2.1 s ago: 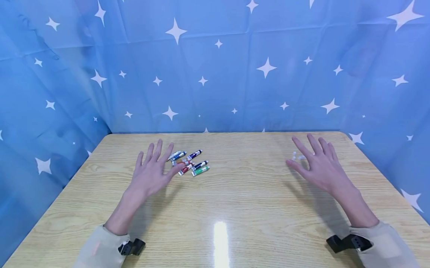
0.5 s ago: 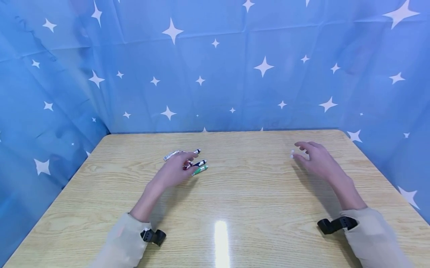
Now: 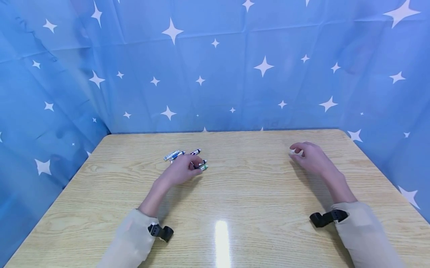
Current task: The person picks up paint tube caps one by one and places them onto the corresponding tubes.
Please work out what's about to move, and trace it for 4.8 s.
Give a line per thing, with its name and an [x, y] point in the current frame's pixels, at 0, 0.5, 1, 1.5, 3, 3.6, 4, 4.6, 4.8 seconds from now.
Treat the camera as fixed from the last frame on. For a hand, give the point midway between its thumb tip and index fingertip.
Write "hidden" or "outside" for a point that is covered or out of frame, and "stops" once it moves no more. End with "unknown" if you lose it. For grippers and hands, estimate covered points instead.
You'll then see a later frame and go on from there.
green paint tube: [201, 169] [201, 169] [203, 170] [208, 164] [229, 166] [230, 165] stops
small white cap: [291, 156] [291, 156] [290, 155] [276, 147] [240, 160] [240, 160] stops
left hand: [208, 168] [209, 169] [209, 171] [214, 166] [234, 170] [235, 169] stops
right hand: [297, 152] [297, 155] [296, 154] [282, 148] [248, 162] stops

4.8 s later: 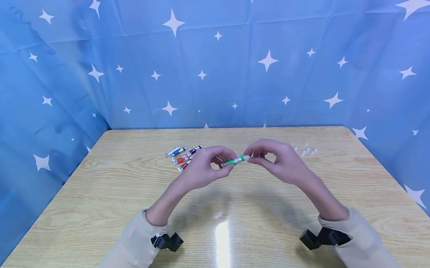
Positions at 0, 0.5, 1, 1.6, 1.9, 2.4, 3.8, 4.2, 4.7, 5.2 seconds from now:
green paint tube: [234, 161] [234, 161] [235, 161] [235, 161] [233, 159] [223, 160] [205, 175] stops
small white cap: [247, 157] [247, 156] [247, 157] [246, 157] [245, 157] [233, 156] [212, 172] stops
left hand: [240, 165] [241, 164] [242, 164] [242, 163] [239, 162] [230, 163] [210, 178] [206, 168] [205, 160] [205, 158]
right hand: [253, 158] [254, 159] [253, 159] [252, 158] [252, 158] [261, 155] [279, 153] [284, 148] [294, 142] [306, 143]

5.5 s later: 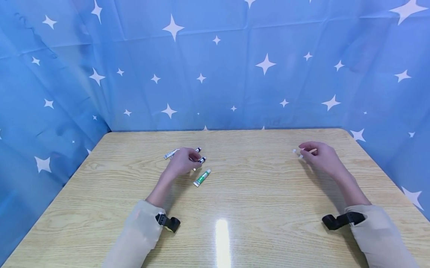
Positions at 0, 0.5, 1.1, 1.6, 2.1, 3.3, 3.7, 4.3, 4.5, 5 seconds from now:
navy blue paint tube: [200, 162] [201, 163] [201, 164] [202, 160] [211, 160] [233, 171] [234, 171] [235, 172] stops
small white cap: [300, 157] [301, 157] [300, 157] [291, 152] [275, 150] [245, 165] [244, 167] [245, 168] [245, 169] [248, 171]
left hand: [206, 162] [205, 165] [205, 166] [207, 163] [215, 164] [238, 175] [239, 175] [240, 176] stops
right hand: [306, 149] [306, 156] [306, 156] [297, 152] [282, 152] [255, 167] [254, 168] [254, 169] [254, 169] [257, 171]

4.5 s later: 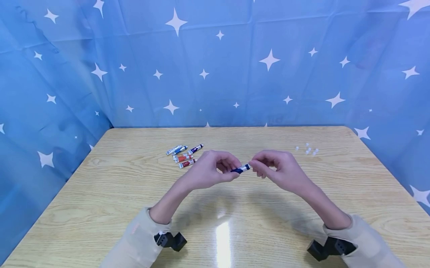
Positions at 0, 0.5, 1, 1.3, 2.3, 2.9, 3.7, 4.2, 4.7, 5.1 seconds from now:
navy blue paint tube: [239, 170] [241, 172] [239, 167] [240, 168] [241, 169] [245, 168] [241, 163] [224, 162] [208, 166] [200, 168]
small white cap: [251, 166] [253, 168] [252, 166] [252, 164] [253, 165] [256, 165] [253, 160] [235, 158] [218, 162] [210, 164]
left hand: [244, 173] [246, 174] [244, 171] [244, 172] [247, 173] [251, 172] [248, 165] [231, 165] [216, 169] [206, 171]

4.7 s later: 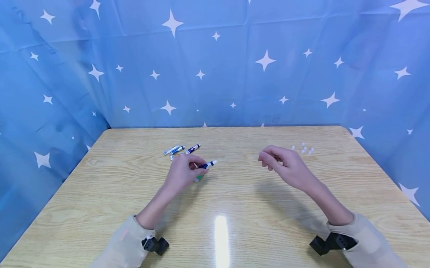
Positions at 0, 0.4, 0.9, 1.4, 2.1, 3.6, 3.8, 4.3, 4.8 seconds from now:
navy blue paint tube: [205, 165] [197, 168] [195, 171] stops
red paint tube: [183, 162] [183, 162] [183, 162] [183, 162] [183, 162] [189, 163] [189, 162] [189, 162] [190, 158]
small white cap: [215, 162] [206, 164] [203, 167] stops
left hand: [212, 169] [203, 171] [199, 175] [195, 169] [193, 162] [191, 166] [191, 166] [191, 167] [194, 162]
right hand: [267, 159] [270, 159] [275, 156] [279, 153] [287, 148] [314, 148] [314, 151] [314, 152] [310, 147]

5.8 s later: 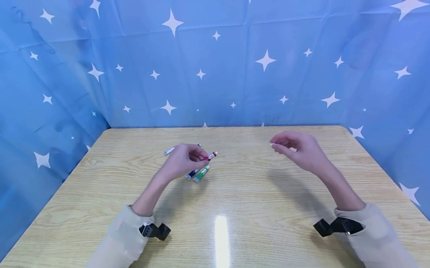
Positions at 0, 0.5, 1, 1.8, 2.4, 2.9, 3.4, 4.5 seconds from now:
red paint tube: [208, 158] [221, 161] [230, 166] [233, 168] [235, 170] [233, 166] stops
small white cap: [273, 144] [256, 154] [246, 160] [244, 162] [248, 166] [246, 162] stops
left hand: [213, 162] [224, 166] [234, 170] [237, 173] [240, 174] [238, 171] [238, 172] [241, 168]
right hand: [279, 146] [263, 157] [254, 162] [252, 165] [255, 167] [252, 164] [252, 164] [254, 159]

